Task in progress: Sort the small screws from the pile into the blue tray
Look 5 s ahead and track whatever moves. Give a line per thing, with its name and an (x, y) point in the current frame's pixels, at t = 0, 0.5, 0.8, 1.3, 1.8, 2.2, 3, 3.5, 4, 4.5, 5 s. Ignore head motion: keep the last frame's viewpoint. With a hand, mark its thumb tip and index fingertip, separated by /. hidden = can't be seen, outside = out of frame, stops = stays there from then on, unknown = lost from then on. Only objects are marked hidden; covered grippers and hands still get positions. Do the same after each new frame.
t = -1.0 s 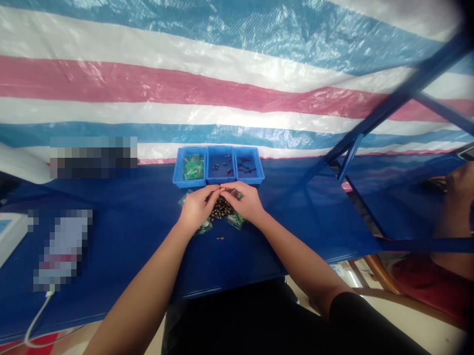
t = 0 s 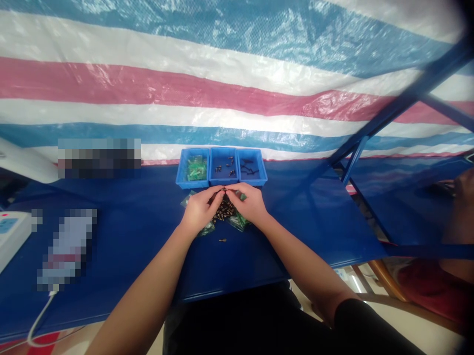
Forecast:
small black and brass screw: (223, 241) (223, 241) (223, 241) (223, 241) (223, 241) (223, 241) (223, 241) (221, 241) (221, 229) (221, 208) (226, 191)
left hand: (222, 196)/(223, 188) (222, 196)/(224, 187) (223, 197)/(223, 188) (224, 197)/(223, 189) (222, 195)/(223, 189) (221, 195)/(223, 189) (219, 194)/(221, 188) (214, 190)/(216, 187) (215, 191)/(217, 188) (216, 193)/(219, 188) (224, 198)/(225, 191)
right hand: (230, 193)/(225, 188) (230, 192)/(226, 189) (230, 192)/(226, 190) (230, 191)/(226, 190) (230, 192)/(225, 188) (230, 191)/(227, 189) (235, 188)/(232, 179) (222, 250)/(222, 242) (224, 232)/(226, 234) (224, 210)/(221, 211) (229, 194)/(227, 190)

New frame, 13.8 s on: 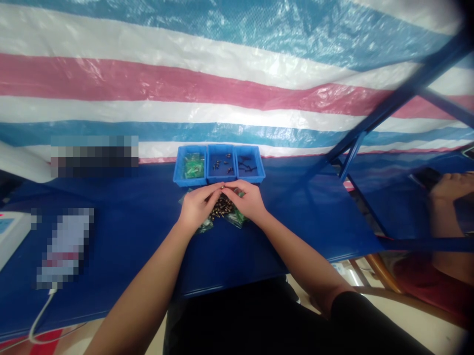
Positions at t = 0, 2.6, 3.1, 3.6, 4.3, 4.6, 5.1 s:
small clear bag of green parts: (239, 215) (239, 215) (239, 215) (239, 209) (234, 191) (229, 187) (225, 187)
right hand: (225, 190)/(223, 187) (233, 178)/(228, 176) (241, 190)/(238, 190) (247, 218)/(241, 203) (232, 198)/(232, 191) (228, 197)/(230, 184) (231, 189)/(234, 189)

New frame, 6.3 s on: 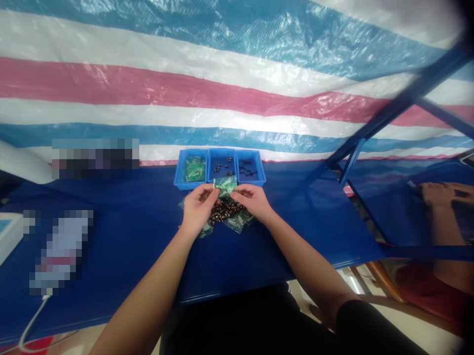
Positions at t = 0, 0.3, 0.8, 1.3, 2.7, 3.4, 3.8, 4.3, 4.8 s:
right hand: (232, 196)/(233, 193) (230, 199)/(235, 201) (233, 196)/(234, 198) (233, 194)/(239, 197) (232, 194)/(235, 192) (238, 188)/(236, 186) (236, 190)/(238, 180) (236, 189)/(237, 188) (235, 191)/(235, 190)

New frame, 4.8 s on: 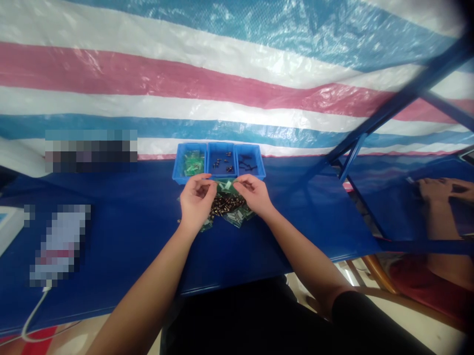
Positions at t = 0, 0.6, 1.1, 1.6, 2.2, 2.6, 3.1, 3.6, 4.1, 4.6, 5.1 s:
small clear bag of green parts: (226, 186) (225, 185) (226, 187) (228, 184) (225, 184) (225, 185) (225, 184) (226, 184) (222, 182) (192, 193) hidden
left hand: (218, 187)/(213, 178) (217, 185)/(216, 180) (223, 189)/(221, 191) (220, 188)/(219, 186) (219, 189)/(217, 184) (221, 189)/(213, 174) (219, 188)/(215, 185) (218, 186)/(216, 183) (215, 183)/(212, 184) (188, 177)/(188, 175) (199, 179)/(201, 178)
right hand: (234, 185)/(234, 185) (235, 185)/(235, 183) (233, 187)/(232, 184) (234, 186)/(234, 184) (234, 186)/(232, 184) (234, 187)/(240, 181) (233, 186)/(235, 182) (234, 185)/(236, 182) (235, 183)/(232, 181) (235, 187)/(232, 188) (228, 199)/(223, 192)

